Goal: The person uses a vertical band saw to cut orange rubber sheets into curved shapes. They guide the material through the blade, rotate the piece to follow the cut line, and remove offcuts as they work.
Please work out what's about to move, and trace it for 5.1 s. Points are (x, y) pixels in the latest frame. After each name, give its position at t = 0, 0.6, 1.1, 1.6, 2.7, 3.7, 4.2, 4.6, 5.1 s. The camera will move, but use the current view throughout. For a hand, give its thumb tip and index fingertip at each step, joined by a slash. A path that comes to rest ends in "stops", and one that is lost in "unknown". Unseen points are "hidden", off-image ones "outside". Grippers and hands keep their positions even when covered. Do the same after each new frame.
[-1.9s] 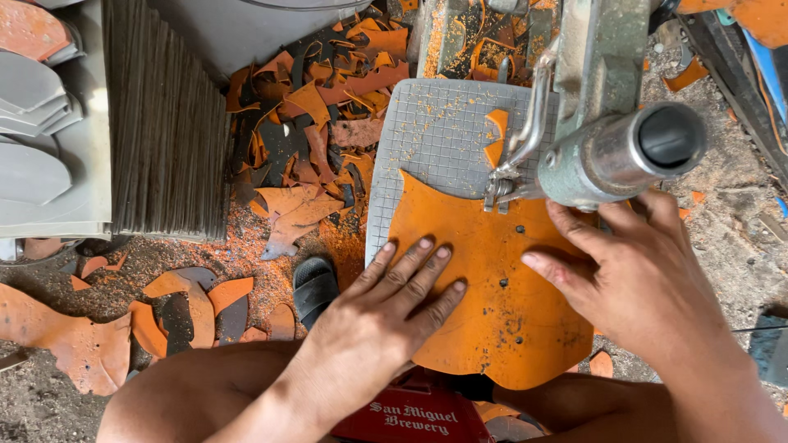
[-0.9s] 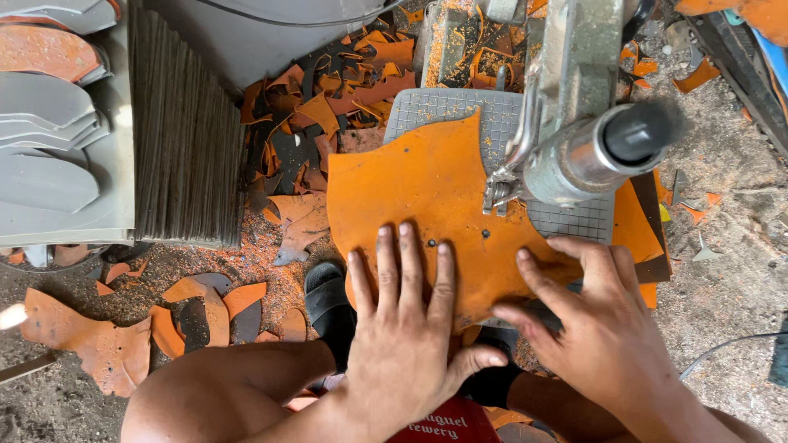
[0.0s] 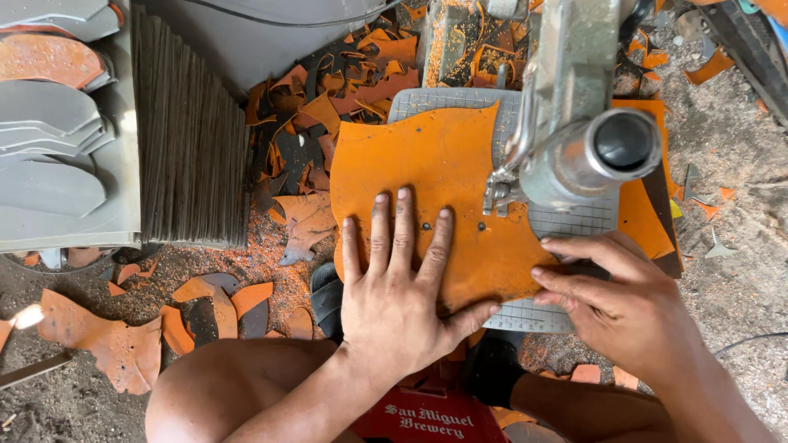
orange rubber sheet: (437, 207) (427, 196) (430, 185) (453, 163) (495, 122) (524, 125) (567, 133) (584, 142) (591, 142)
left hand: (496, 307)/(442, 211) (490, 296)/(440, 209) (494, 283)/(457, 185) (486, 273)/(471, 164) (449, 147)/(477, 116) (473, 81)/(509, 54) (484, 65)/(503, 35) (479, 78)/(464, 33) (496, 277)/(471, 252)
right hand: (561, 295)/(536, 274) (559, 278)/(536, 257) (555, 266)/(536, 243) (534, 258)/(526, 243) (509, 243)/(525, 221) (509, 282)/(527, 232) (529, 270)/(538, 232) (521, 263)/(541, 212) (515, 249)/(540, 186)

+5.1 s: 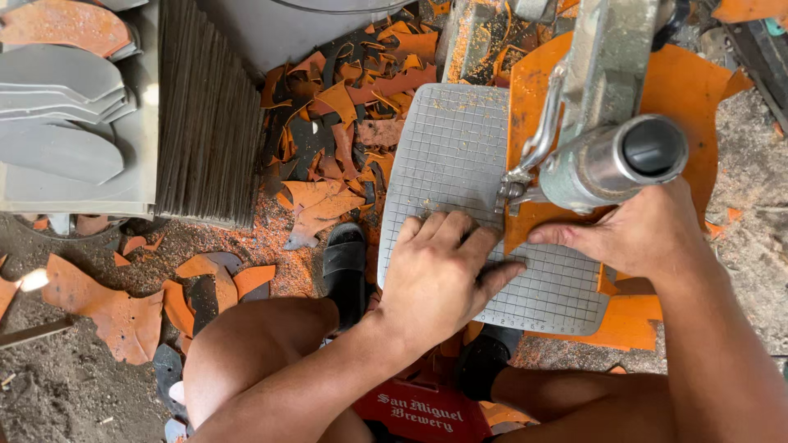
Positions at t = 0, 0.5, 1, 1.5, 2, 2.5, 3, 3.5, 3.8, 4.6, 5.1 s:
orange rubber sheet: (622, 141) (674, 210) (673, 213) (675, 205) (678, 195) (688, 128) (656, 111) (539, 124) (534, 115) (463, 121) (463, 117)
left hand: (514, 269)/(490, 243) (488, 250)/(489, 234) (483, 234)/(486, 230) (481, 218)/(481, 217) (480, 211)/(487, 210) (483, 176)/(482, 167) (437, 201)/(445, 172) (441, 179)/(452, 166) (442, 143)/(464, 103) (474, 240)/(491, 164) (483, 236)/(495, 172)
right hand: (533, 243)/(563, 183) (531, 255)/(553, 208) (528, 242)/(556, 206) (527, 229)/(555, 204) (528, 223)/(554, 198) (552, 200)/(567, 178) (638, 237)/(628, 224) (486, 258)/(511, 234) (504, 256)/(511, 236) (542, 234)/(553, 221) (544, 237)/(559, 225)

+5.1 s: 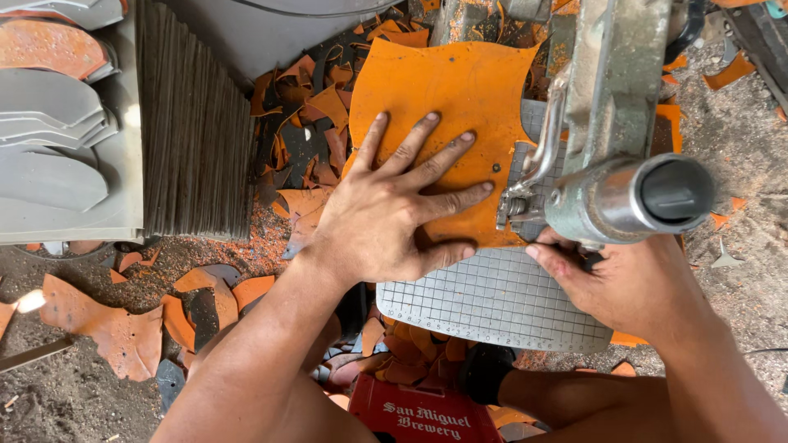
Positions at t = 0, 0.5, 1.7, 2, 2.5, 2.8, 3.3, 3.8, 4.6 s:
orange rubber sheet: (449, 138) (446, 143) (389, 188) (388, 210) (388, 214) (391, 237) (480, 347) (484, 341) (491, 327)
left hand: (475, 260)/(485, 193) (479, 255)/(482, 188) (476, 290)/(470, 225) (487, 295)/(469, 230) (492, 292)/(469, 222) (523, 301)/(461, 216) (471, 380)/(475, 302) (444, 403)/(461, 335) (458, 369)/(470, 328)
right hand: (538, 256)/(552, 243) (538, 245)/(555, 231) (550, 207)/(555, 180) (550, 196)/(554, 173) (562, 185)/(563, 167) (566, 167)/(568, 145) (505, 326)/(512, 282) (514, 321)/(520, 284) (531, 300)/(529, 270)

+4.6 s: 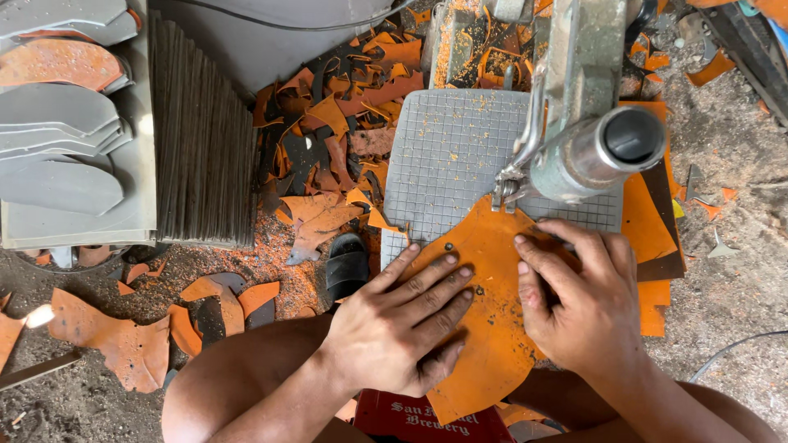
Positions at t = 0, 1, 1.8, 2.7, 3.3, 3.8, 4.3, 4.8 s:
orange rubber sheet: (486, 295) (494, 284) (508, 270) (523, 248) (535, 245) (528, 236) (524, 228) (520, 214)
left hand: (455, 337)/(466, 297) (463, 322)/(476, 283) (472, 305)/(484, 264) (497, 293)/(500, 245) (517, 290)/(513, 246) (516, 300)/(495, 272) (494, 343)/(447, 233) (524, 328)/(459, 237)
right hand: (524, 269)/(521, 240) (534, 239)/(536, 230) (540, 206)/(542, 193) (562, 170)/(562, 167) (569, 158)/(585, 151) (542, 245)/(535, 200) (563, 221)/(544, 190) (560, 190)/(544, 170)

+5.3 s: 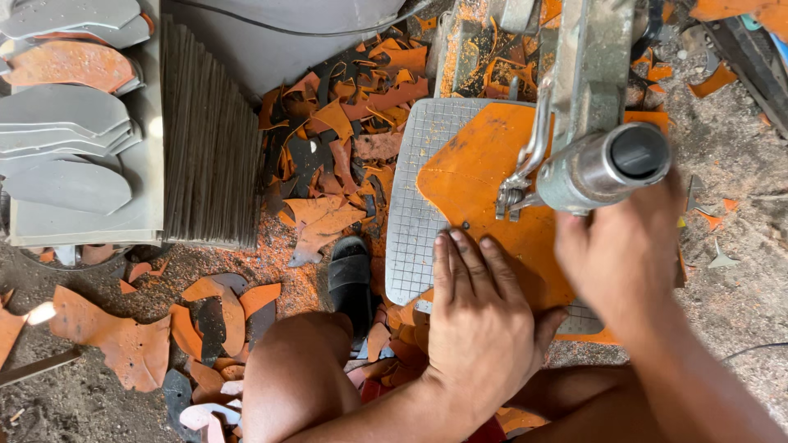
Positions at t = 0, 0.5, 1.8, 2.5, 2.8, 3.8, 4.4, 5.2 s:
orange rubber sheet: (523, 203) (505, 204) (498, 176) (495, 152) (494, 146) (505, 89) (434, 106) (392, 243)
left hand: (558, 315)/(482, 239) (469, 269)/(463, 223) (478, 242)/(451, 203) (480, 222)/(453, 186) (480, 216)/(453, 180) (452, 235)/(444, 192) (391, 128)/(339, 96) (351, 286)/(344, 256)
right hand: (567, 195)/(572, 168) (560, 194)/(543, 176) (561, 207)/(555, 204) (565, 176)/(555, 165) (566, 175)/(556, 151) (551, 128)/(560, 86) (622, 137)/(623, 117) (503, 296)/(516, 269)

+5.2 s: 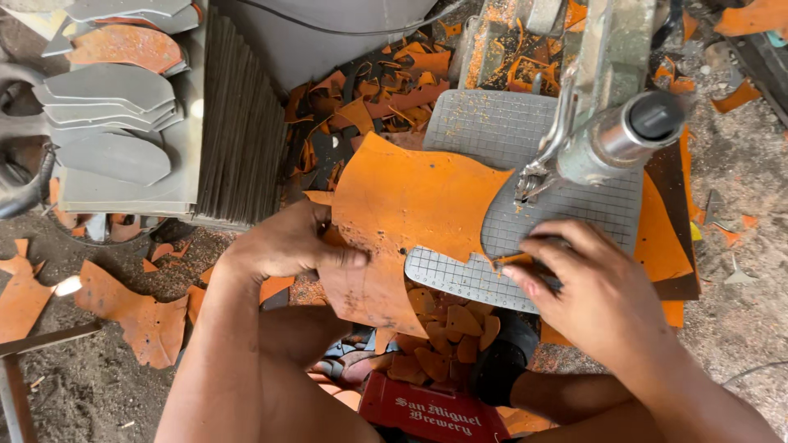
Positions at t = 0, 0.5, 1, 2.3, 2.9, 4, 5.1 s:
orange rubber sheet: (404, 224) (436, 223) (439, 211) (444, 226) (462, 239) (501, 268) (522, 279)
left hand: (363, 261)/(357, 236) (414, 232)/(369, 222) (442, 312)/(456, 254) (503, 327)/(487, 263) (555, 357)/(519, 267) (637, 418)/(633, 403) (461, 323)/(478, 249)
right hand: (509, 277)/(523, 252) (536, 252)/(548, 232) (537, 235)/(551, 214) (542, 206)/(547, 192) (543, 204)/(554, 196) (575, 214)/(594, 207) (518, 302)/(570, 239)

